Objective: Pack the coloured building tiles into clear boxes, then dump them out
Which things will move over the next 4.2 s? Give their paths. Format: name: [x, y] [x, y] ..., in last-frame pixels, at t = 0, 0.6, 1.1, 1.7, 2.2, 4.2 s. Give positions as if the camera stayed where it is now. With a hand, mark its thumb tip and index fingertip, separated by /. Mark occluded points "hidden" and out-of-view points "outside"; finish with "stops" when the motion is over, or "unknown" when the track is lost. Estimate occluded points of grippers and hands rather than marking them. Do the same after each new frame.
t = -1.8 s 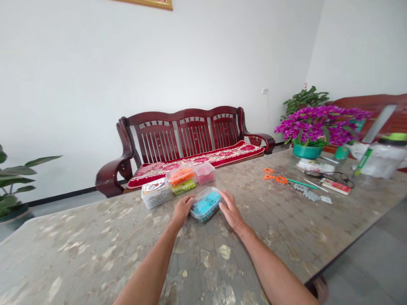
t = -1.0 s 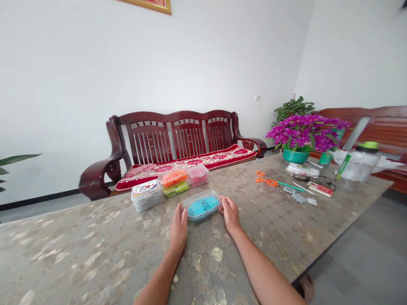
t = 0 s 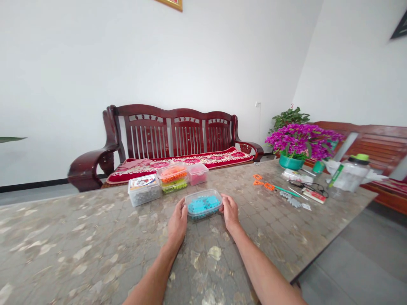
clear oblong plastic box: [203, 207] [203, 207] [204, 206] [197, 205] [200, 203] [218, 184]
clear oblong plastic lid: [203, 202] [203, 202] [203, 202] [197, 201] [200, 199] [218, 180]
bunch of blue building tiles: [203, 205] [203, 205] [204, 205] [197, 205] [200, 202] [218, 183]
right hand: [224, 197]/[220, 195] [223, 197]/[219, 196] [223, 197]/[219, 196] [219, 199]/[215, 200] [219, 196]/[216, 195] [227, 194]/[226, 185]

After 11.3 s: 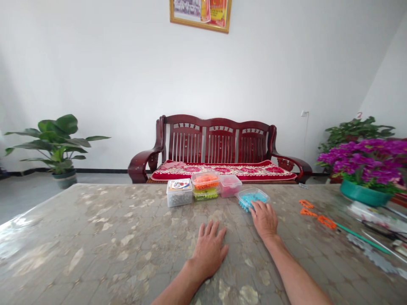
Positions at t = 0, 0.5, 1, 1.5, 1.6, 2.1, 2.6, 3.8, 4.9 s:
clear oblong plastic box: [252, 202] [221, 215] [222, 214] [222, 215] [222, 215] [223, 215] [223, 216] [217, 219] [220, 211]
clear oblong plastic lid: [253, 197] [221, 209] [222, 210] [223, 211] [223, 211] [224, 210] [224, 212] [228, 207] [237, 210]
bunch of blue building tiles: [251, 201] [221, 213] [221, 212] [222, 213] [222, 213] [223, 212] [222, 213] [217, 217] [223, 227]
left hand: [227, 246]/[227, 231] [207, 230]/[209, 216] [207, 225]/[211, 222] [208, 225]/[212, 224] [208, 224]/[212, 224] [217, 225]/[212, 211] [213, 228]/[211, 211] [213, 217]/[203, 203] [211, 218]/[213, 207]
right hand: [253, 208]/[251, 203] [241, 227]/[230, 219] [217, 228]/[216, 227] [221, 232]/[218, 231] [221, 231]/[218, 231] [223, 224]/[223, 228] [222, 223]/[223, 230] [234, 215]/[234, 216] [238, 213]/[235, 205]

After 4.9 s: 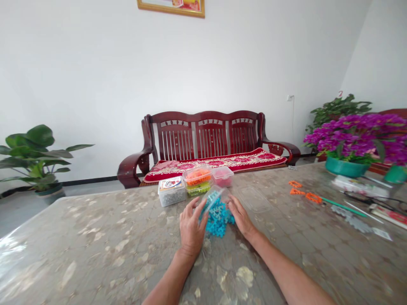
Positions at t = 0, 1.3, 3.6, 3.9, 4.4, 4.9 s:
clear oblong plastic box: [213, 203] [197, 202] [207, 211] stops
clear oblong plastic lid: [230, 200] hidden hidden [231, 185] [209, 206] [208, 207]
bunch of blue building tiles: [218, 218] [224, 244] stops
left hand: [205, 211]/[205, 200] [187, 208]/[182, 198] [191, 204]/[193, 203] [192, 205]/[195, 203] [192, 205]/[194, 200] [194, 209]/[195, 202]
right hand: [230, 202]/[227, 195] [244, 206]/[243, 200] unknown

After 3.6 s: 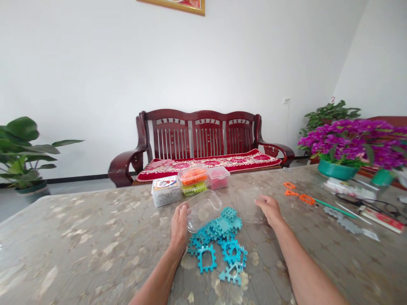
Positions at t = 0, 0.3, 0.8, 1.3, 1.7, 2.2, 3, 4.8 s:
clear oblong plastic box: [203, 212] [206, 213] [205, 212] [204, 213] [204, 212] [208, 213] [268, 191] [287, 198]
clear oblong plastic lid: hidden [228, 186] [205, 206] [203, 208] [204, 208] [207, 209] [268, 187] [287, 194]
left hand: [186, 205]/[189, 203] [187, 205]/[190, 203] [188, 205]/[189, 200] [190, 209]/[191, 202] [189, 209]/[191, 202] [190, 206]/[189, 199] [195, 211]/[195, 205] [196, 216]/[202, 211]

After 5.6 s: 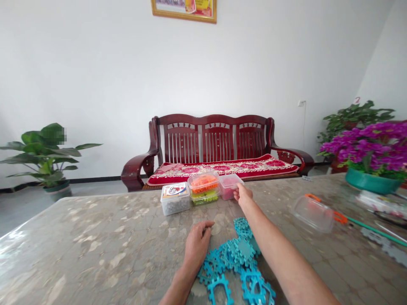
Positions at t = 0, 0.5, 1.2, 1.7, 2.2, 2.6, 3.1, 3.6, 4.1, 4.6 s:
small clear box with hinged lid: [230, 186] [236, 198] [217, 221] [215, 223] [216, 222] [218, 227] [220, 232] [223, 234] [220, 224] [221, 210]
bunch of red building tiles: [229, 189] [235, 200] [217, 221] [215, 222] [216, 221] [217, 226] [220, 225] [223, 227] [220, 223] [226, 241]
left hand: [207, 229]/[213, 224] [208, 229]/[213, 222] [224, 236]/[202, 205] [219, 234]/[209, 210] [218, 233]/[205, 208] [223, 237]/[201, 206] [216, 228]/[206, 208] [209, 218]/[207, 214] [197, 211]/[205, 211] [198, 214]/[201, 208]
right hand: [236, 184]/[238, 187] [245, 194]/[247, 199] [227, 217]/[231, 223] [227, 218]/[235, 225] [232, 216]/[234, 219] [233, 216]/[233, 201] [230, 217]/[231, 193] [234, 214]/[235, 210] [234, 219]/[228, 213] [231, 218]/[230, 204]

